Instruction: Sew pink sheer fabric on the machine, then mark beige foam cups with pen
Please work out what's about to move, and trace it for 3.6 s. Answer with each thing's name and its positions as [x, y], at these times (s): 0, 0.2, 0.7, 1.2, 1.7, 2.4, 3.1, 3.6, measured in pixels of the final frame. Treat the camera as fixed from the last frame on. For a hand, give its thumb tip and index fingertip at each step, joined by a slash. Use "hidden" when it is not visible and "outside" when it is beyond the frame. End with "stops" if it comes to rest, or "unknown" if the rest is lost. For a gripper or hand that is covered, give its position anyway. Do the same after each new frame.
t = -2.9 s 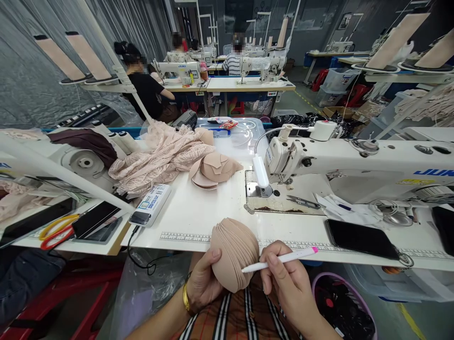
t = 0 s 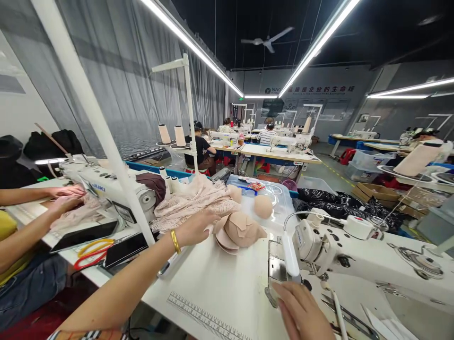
fanned stack of beige foam cups: hidden hidden hidden [257, 298] [267, 322] [264, 313] stops
small stack of beige foam cups: hidden hidden [204, 232] [203, 260] [248, 312] [205, 260] stops
left hand: [212, 233]/[226, 224] [213, 228]/[226, 221] [209, 219]/[211, 220] [207, 254]/[213, 242] [255, 309]/[252, 296] [208, 248]/[212, 244] [227, 238]/[242, 225] [240, 251]/[234, 245]
right hand: [280, 303]/[269, 287] [243, 266]/[234, 259] [240, 258]/[236, 263] [276, 303]/[278, 313] [268, 321]/[267, 299] [262, 282]/[258, 272] [247, 246]/[255, 234] [242, 269]/[248, 269]

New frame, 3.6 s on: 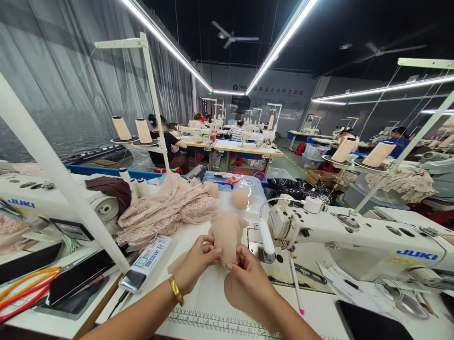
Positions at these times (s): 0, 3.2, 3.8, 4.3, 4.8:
left hand: [223, 246]/[216, 242] [244, 296]/[248, 273] unknown
right hand: [226, 263]/[232, 261] [326, 325]/[307, 305] unknown

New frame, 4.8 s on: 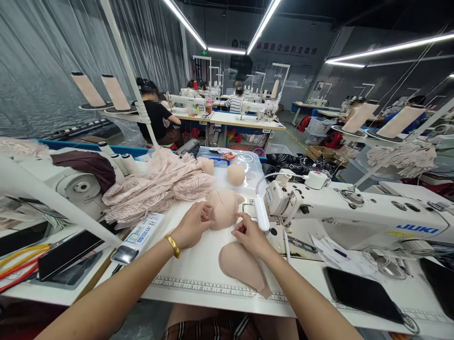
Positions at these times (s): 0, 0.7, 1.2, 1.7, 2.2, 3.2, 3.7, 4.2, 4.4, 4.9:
loose pile of beige foam cups: [224, 208] [224, 208] [224, 208] [224, 208] [224, 208] [224, 208] [224, 208] [214, 204] stops
left hand: [213, 221]/[212, 210] [199, 209]/[198, 208] [217, 221]/[218, 223] [231, 207]/[235, 207] [223, 241]/[226, 238] [214, 214]/[210, 201] [198, 211]/[195, 213] [196, 223]/[212, 208] [197, 228]/[204, 232] [204, 219]/[211, 191]
right hand: [235, 230]/[235, 214] [243, 234]/[243, 220] [233, 252]/[232, 237] [260, 260]/[256, 249] [253, 254]/[244, 242] [240, 235]/[239, 226] [235, 216]/[235, 204] [234, 215]/[230, 199] [233, 216]/[228, 203] [231, 214]/[230, 196]

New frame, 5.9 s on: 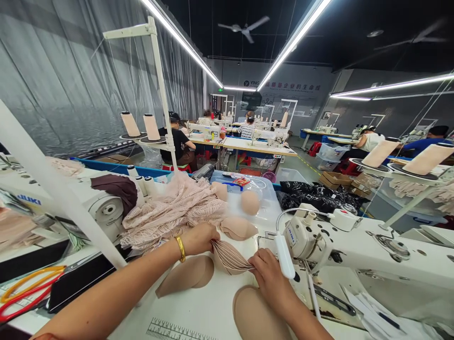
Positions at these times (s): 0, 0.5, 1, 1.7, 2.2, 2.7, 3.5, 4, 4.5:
loose pile of beige foam cups: [238, 228] [238, 228] [238, 228] [239, 246] [231, 248] [231, 243] hidden hidden hidden
fanned stack of beige foam cups: [257, 316] [261, 318] [265, 319] [263, 317] [263, 317] [263, 317] [266, 314] [253, 325] outside
small stack of beige foam cups: [188, 274] [193, 270] [196, 267] [196, 273] [196, 273] [196, 273] [198, 267] [197, 271] [197, 271]
left hand: [211, 245]/[212, 247] [193, 308]/[193, 310] [186, 269]/[181, 259] [228, 257]/[240, 233] [215, 249]/[216, 243] [214, 233]/[211, 235] [173, 265]/[184, 257] outside outside
right hand: [257, 265]/[249, 269] [274, 330]/outside [296, 330]/[299, 329] [256, 257]/[253, 236] [253, 251]/[243, 248] [250, 250]/[244, 251] outside/[289, 309] outside/[263, 312] outside

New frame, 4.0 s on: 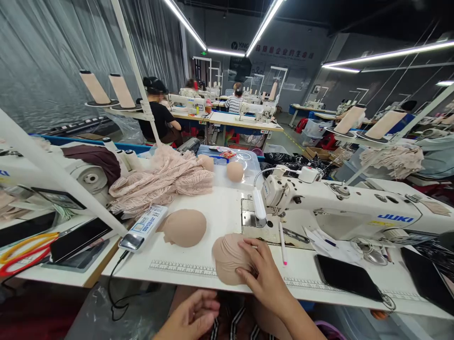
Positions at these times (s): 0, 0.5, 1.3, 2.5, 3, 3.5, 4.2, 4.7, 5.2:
white pen with pink tip: [282, 243] [282, 243] [282, 243] [282, 243] [282, 243] [282, 243] [291, 289] [276, 274] [274, 274]
fanned stack of beige foam cups: [233, 258] [212, 312] outside [233, 308] [233, 310] [243, 324] [227, 309] [222, 312] [222, 312]
left hand: [211, 313]/[217, 298] [205, 301]/[218, 285] [233, 318]/[251, 293] [213, 275]/[232, 272] [213, 273]/[229, 259] [222, 280]/[247, 294] [211, 299]/[231, 261] [200, 313]/[224, 266] [208, 301]/[228, 266]
right hand: [242, 268]/[239, 245] [229, 324]/[224, 289] [281, 287]/[264, 273] [259, 324]/outside [269, 319]/[261, 319] [279, 241]/[282, 228] [280, 275]/[275, 273] [282, 257]/[274, 271] [279, 254]/[273, 271]

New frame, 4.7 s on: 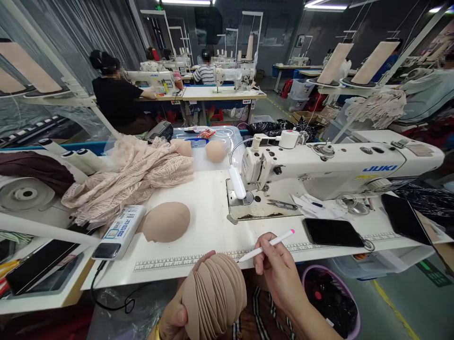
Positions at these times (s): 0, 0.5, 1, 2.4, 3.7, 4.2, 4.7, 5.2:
white pen with pink tip: [267, 246] [262, 244] [263, 250] [236, 275] [255, 270] [258, 257] stops
fanned stack of beige foam cups: [215, 295] [214, 294] [215, 291] [198, 287] [187, 308] [203, 295] [204, 289] [203, 286]
left hand: [181, 314]/[209, 256] [188, 301]/[213, 254] [187, 297]/[214, 249] [164, 290]/[195, 252] [162, 311]/[182, 293] [172, 312]/[202, 260] [179, 299]/[203, 253] [179, 289]/[200, 245]
right hand: [264, 237]/[259, 250] [260, 235]/[257, 251] [259, 243]/[256, 259] [223, 264]/[228, 258] [252, 260]/[246, 264] [254, 248]/[252, 261] [247, 249]/[246, 263] [250, 249]/[249, 262]

